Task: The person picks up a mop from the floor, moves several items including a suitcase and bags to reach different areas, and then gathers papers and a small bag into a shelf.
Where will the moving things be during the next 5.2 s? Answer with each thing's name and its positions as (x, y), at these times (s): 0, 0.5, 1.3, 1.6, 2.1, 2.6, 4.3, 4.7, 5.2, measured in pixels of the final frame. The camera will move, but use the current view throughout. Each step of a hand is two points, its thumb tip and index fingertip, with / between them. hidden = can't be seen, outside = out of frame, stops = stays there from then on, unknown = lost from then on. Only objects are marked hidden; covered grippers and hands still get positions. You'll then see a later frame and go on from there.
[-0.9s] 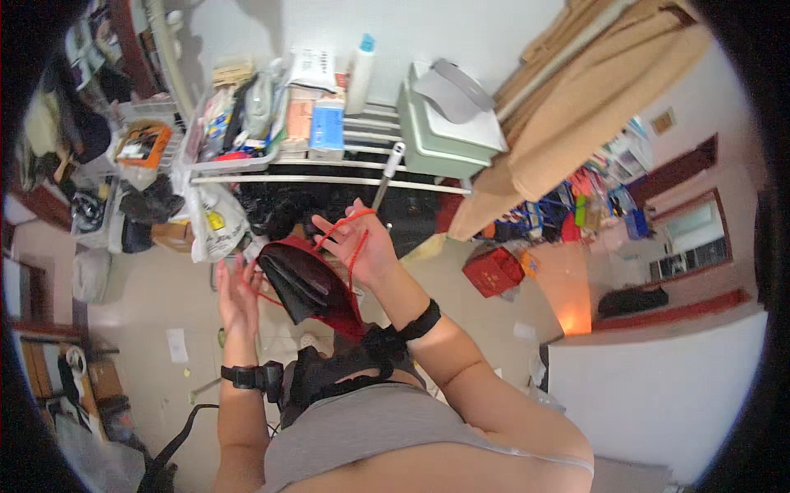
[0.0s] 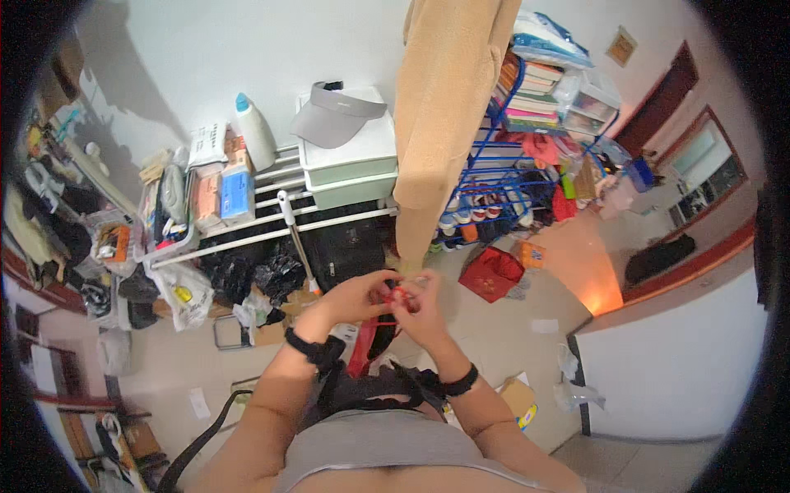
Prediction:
red gift bag with cord handles: (370, 341) (430, 282) (237, 360) (194, 368) (161, 325) (147, 317) (142, 333) (137, 307) (149, 299)
small white scrap: hidden hidden (223, 331) (181, 347) (153, 321) (141, 311) (127, 327) (124, 320) (128, 305)
left hand: (389, 306)/(398, 282) (416, 278)/(414, 266) (222, 337)/(224, 338) (181, 353)/(183, 355) (152, 326)/(153, 329) (140, 314)/(142, 316) (123, 331)/(125, 332) (122, 326)/(126, 327) (129, 314)/(131, 313)
right hand: (391, 305)/(409, 281) (432, 274)/(439, 245) (239, 337)/(223, 322) (195, 351)/(177, 334) (161, 309)/(153, 291) (145, 308)/(143, 306) (127, 323)/(125, 334) (125, 316)/(120, 308) (130, 302)/(128, 299)

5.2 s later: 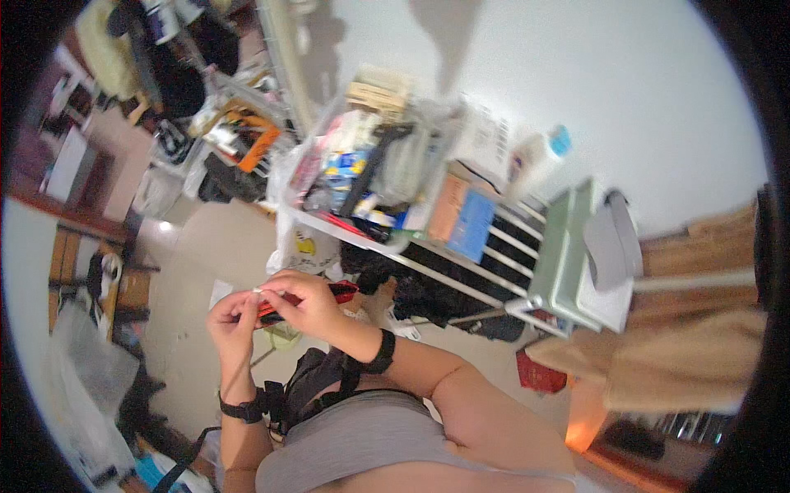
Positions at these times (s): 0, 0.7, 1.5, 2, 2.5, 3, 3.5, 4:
red gift bag with cord handles: (302, 303) (396, 430) (511, 446) (592, 398) (607, 389) (601, 393) (583, 315) (579, 292)
small white scrap: (257, 291) (397, 411) (527, 400) (614, 337) hidden hidden hidden hidden
tan fleece coat: (679, 320) (679, 320) (679, 320) (686, 295) (645, 225) (647, 266) (651, 285) (672, 313)
left hand: (251, 299)/(254, 296) (384, 414)/(388, 405) (529, 401)/(522, 405) (613, 342)/(610, 339) (582, 286)/(587, 280) (595, 307)/(603, 286) (580, 329)/(586, 308) (591, 355)/(601, 337)
right hand: (268, 296)/(266, 289) (395, 420)/(398, 417) (521, 440)/(522, 435) (583, 409)/(582, 403) (605, 397)/(607, 391) (616, 379)/(616, 371) (616, 272)/(615, 265) (593, 275)/(594, 270)

